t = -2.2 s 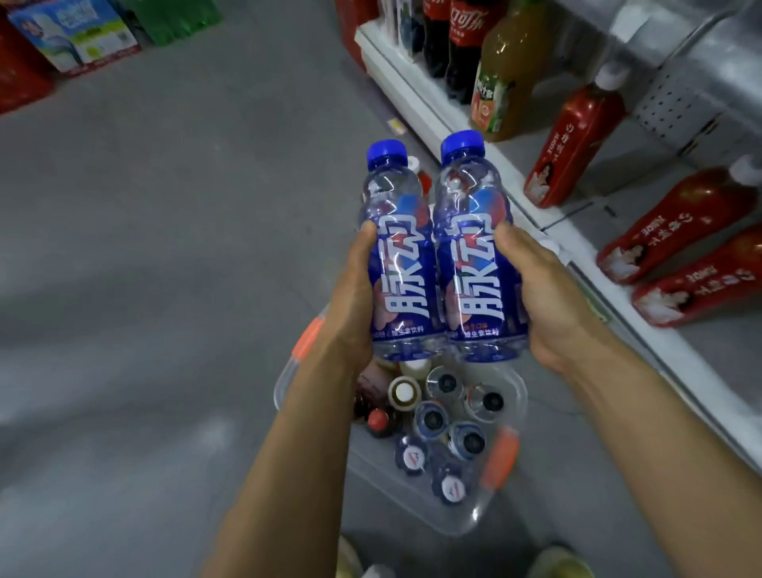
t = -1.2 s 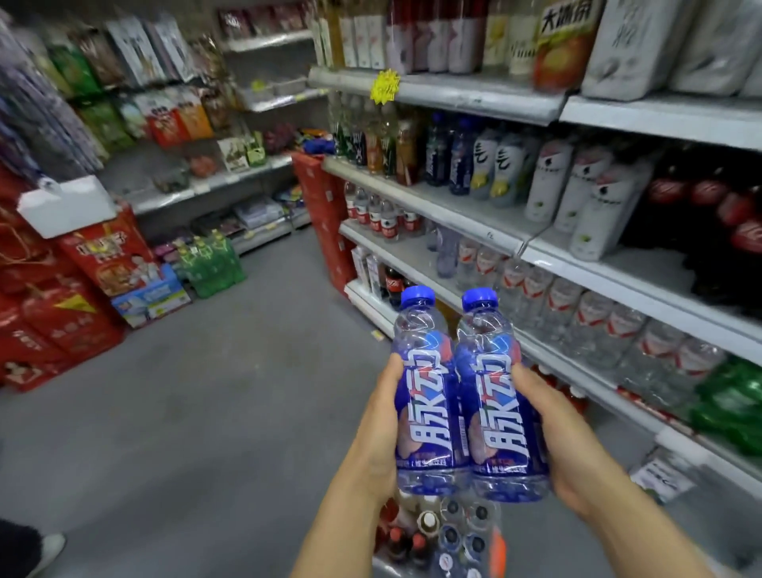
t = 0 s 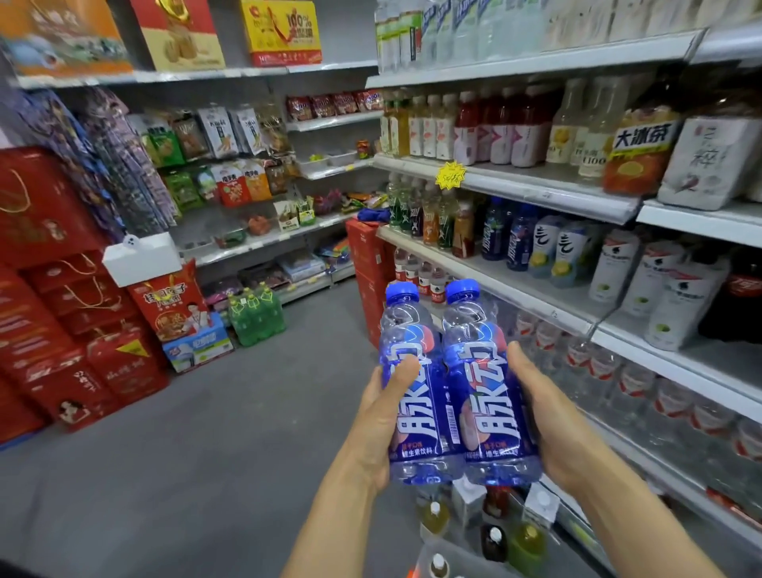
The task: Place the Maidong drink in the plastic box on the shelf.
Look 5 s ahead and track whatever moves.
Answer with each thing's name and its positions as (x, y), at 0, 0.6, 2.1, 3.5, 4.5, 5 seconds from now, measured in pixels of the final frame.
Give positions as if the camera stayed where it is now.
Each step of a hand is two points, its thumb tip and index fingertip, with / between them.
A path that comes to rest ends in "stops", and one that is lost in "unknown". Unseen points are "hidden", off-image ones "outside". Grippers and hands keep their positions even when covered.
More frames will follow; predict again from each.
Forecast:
blue Maidong bottle: (416, 384) (344, 329) (470, 233) (478, 229) (484, 241) (483, 236)
blue Maidong bottle: (486, 385) (383, 335) (491, 240) (500, 237) (508, 248) (505, 243)
left hand: (430, 364)/(425, 360) (358, 324)/(363, 331) (473, 235)/(476, 235) (482, 243)/(465, 238) (471, 259)/(472, 252) (452, 241)/(452, 239)
right hand: (499, 349)/(465, 373) (364, 339)/(394, 328) (487, 247)/(502, 241) (490, 250)/(513, 237) (493, 268)/(510, 263) (491, 257)/(501, 256)

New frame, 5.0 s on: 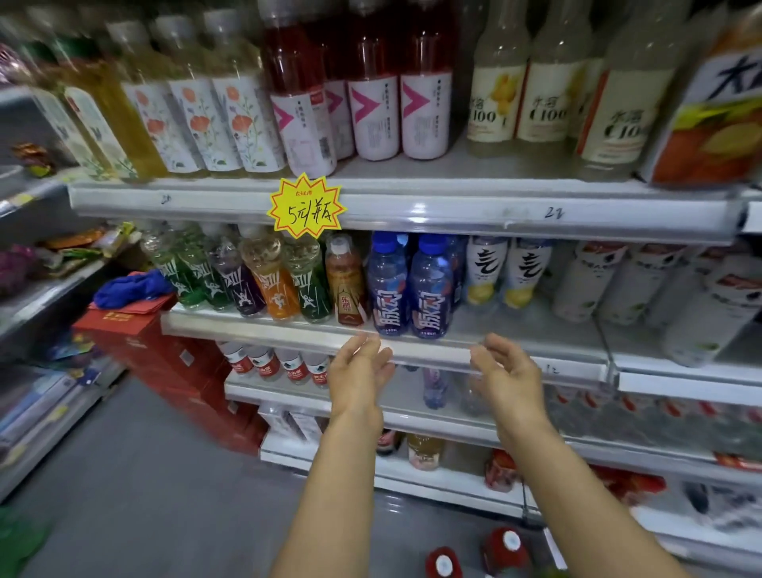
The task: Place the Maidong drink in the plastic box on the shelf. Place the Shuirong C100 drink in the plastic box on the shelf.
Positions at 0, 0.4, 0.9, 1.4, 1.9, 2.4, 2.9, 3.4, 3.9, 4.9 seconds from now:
left hand: (380, 345)/(371, 335) (489, 441)/(471, 415) outside unknown
right hand: (474, 349)/(482, 336) outside/(740, 442) unknown

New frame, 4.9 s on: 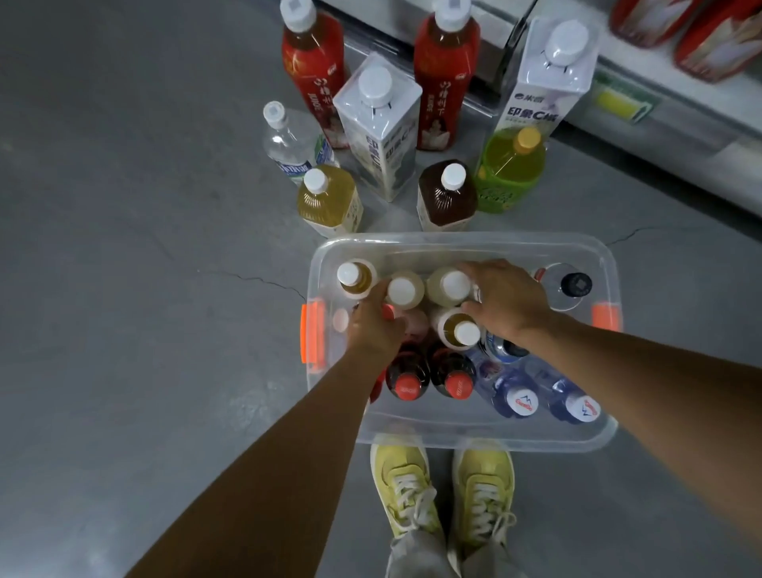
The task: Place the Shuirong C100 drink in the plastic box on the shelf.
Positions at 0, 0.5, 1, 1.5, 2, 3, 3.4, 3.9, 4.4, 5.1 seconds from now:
pale Shuirong C100 bottle: (405, 294) (404, 292) (399, 291) (378, 323) hidden hidden hidden hidden hidden hidden
pale Shuirong C100 bottle: (450, 287) (448, 288) (453, 249) (490, 304) hidden hidden hidden hidden hidden hidden
left hand: (404, 319)/(396, 281) (414, 298)/(398, 270) (385, 235)/(388, 238) (356, 137)/(403, 196) unknown
right hand: (463, 301)/(458, 265) (445, 300)/(444, 270) (447, 231)/(451, 199) (443, 41)/(421, 102) unknown

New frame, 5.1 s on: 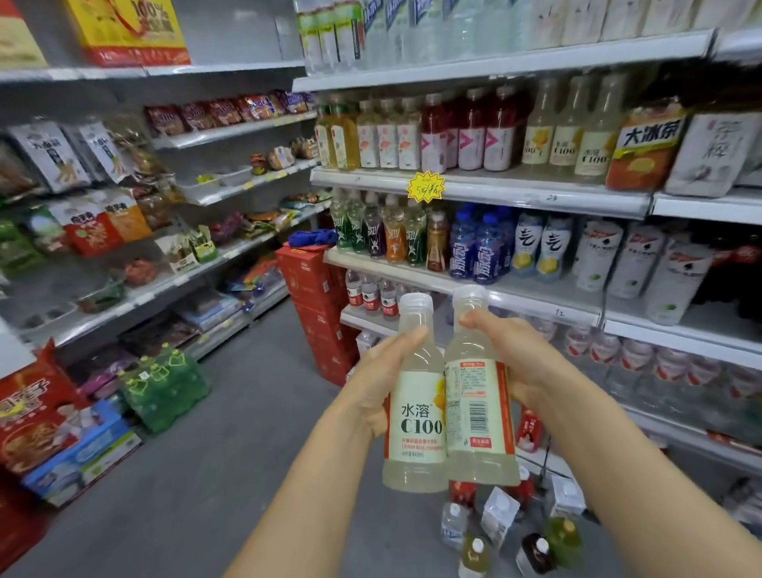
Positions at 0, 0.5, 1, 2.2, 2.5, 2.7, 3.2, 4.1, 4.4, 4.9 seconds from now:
pale Shuirong C100 bottle: (417, 397) (402, 322) (443, 258) (508, 142) (513, 133) (515, 132) (521, 133) (525, 133) stops
pale Shuirong C100 bottle: (479, 390) (454, 316) (485, 256) (546, 142) (548, 134) (552, 135) stops
left hand: (431, 336)/(433, 341) (416, 275)/(425, 288) (463, 213)/(460, 226) (518, 104)/(518, 116) (521, 103)/(523, 95) (526, 101)/(529, 90) (528, 116)/(529, 106) (528, 165)/(520, 147) (528, 163)/(522, 144) (528, 164)/(523, 153)
right hand: (453, 318)/(451, 329) (434, 254)/(436, 259) (474, 201)/(475, 204) (535, 84)/(571, 90) (540, 84)/(563, 92) (549, 96)/(565, 95) (547, 112)/(556, 115) (545, 119)/(560, 115) (543, 131)/(558, 121) (539, 132)/(564, 119)

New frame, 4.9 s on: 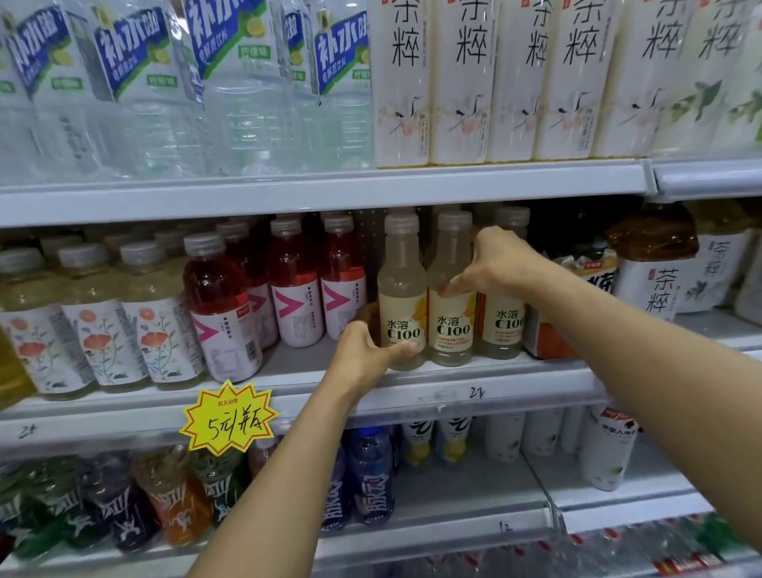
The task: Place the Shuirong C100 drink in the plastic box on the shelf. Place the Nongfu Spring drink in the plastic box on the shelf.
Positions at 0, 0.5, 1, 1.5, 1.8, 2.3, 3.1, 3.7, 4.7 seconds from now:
left hand: (425, 345)/(399, 318) (421, 344)/(393, 309) (431, 349)/(397, 309) (400, 342)/(384, 331) (444, 443)/(436, 428) outside outside outside outside
right hand: (433, 295)/(457, 269) (441, 293)/(459, 271) (446, 289)/(467, 272) (494, 339)/(489, 312) (520, 426)/(513, 418) outside outside outside outside

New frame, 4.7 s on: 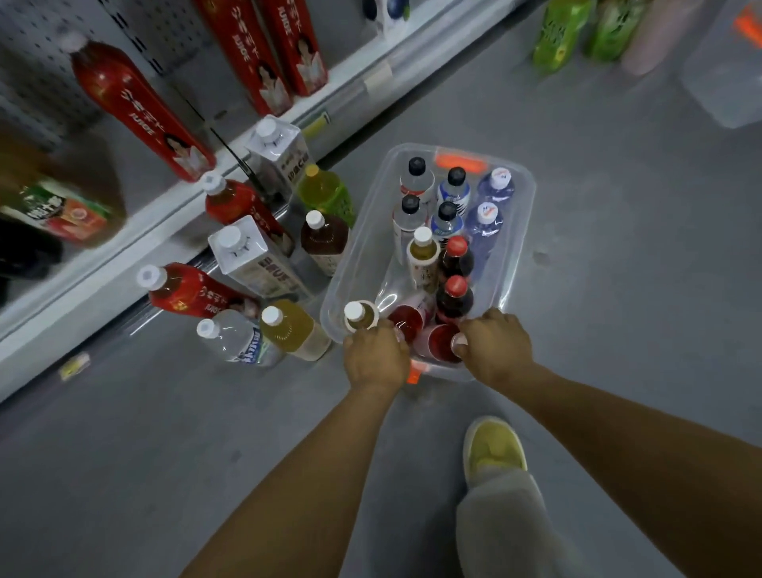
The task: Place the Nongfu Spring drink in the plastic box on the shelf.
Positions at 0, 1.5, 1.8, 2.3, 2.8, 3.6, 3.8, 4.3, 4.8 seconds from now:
red Nongfu Spring vitamin drink bottle: (407, 319) (413, 325) (424, 335) (426, 331) (437, 311) (335, 274) hidden hidden hidden
red Nongfu Spring vitamin drink bottle: (441, 343) (475, 321) (492, 334) (488, 330) (484, 354) hidden hidden hidden hidden
left hand: (398, 337)/(390, 331) (424, 345)/(406, 309) (438, 349)/(419, 309) (439, 306)/(431, 278) (467, 272)/(461, 257) outside/(344, 89) unknown
right hand: (460, 337)/(464, 333) (464, 327)/(477, 299) (479, 333)/(497, 308) (461, 302)/(470, 279) (477, 291)/(474, 292) outside/(484, 17) unknown

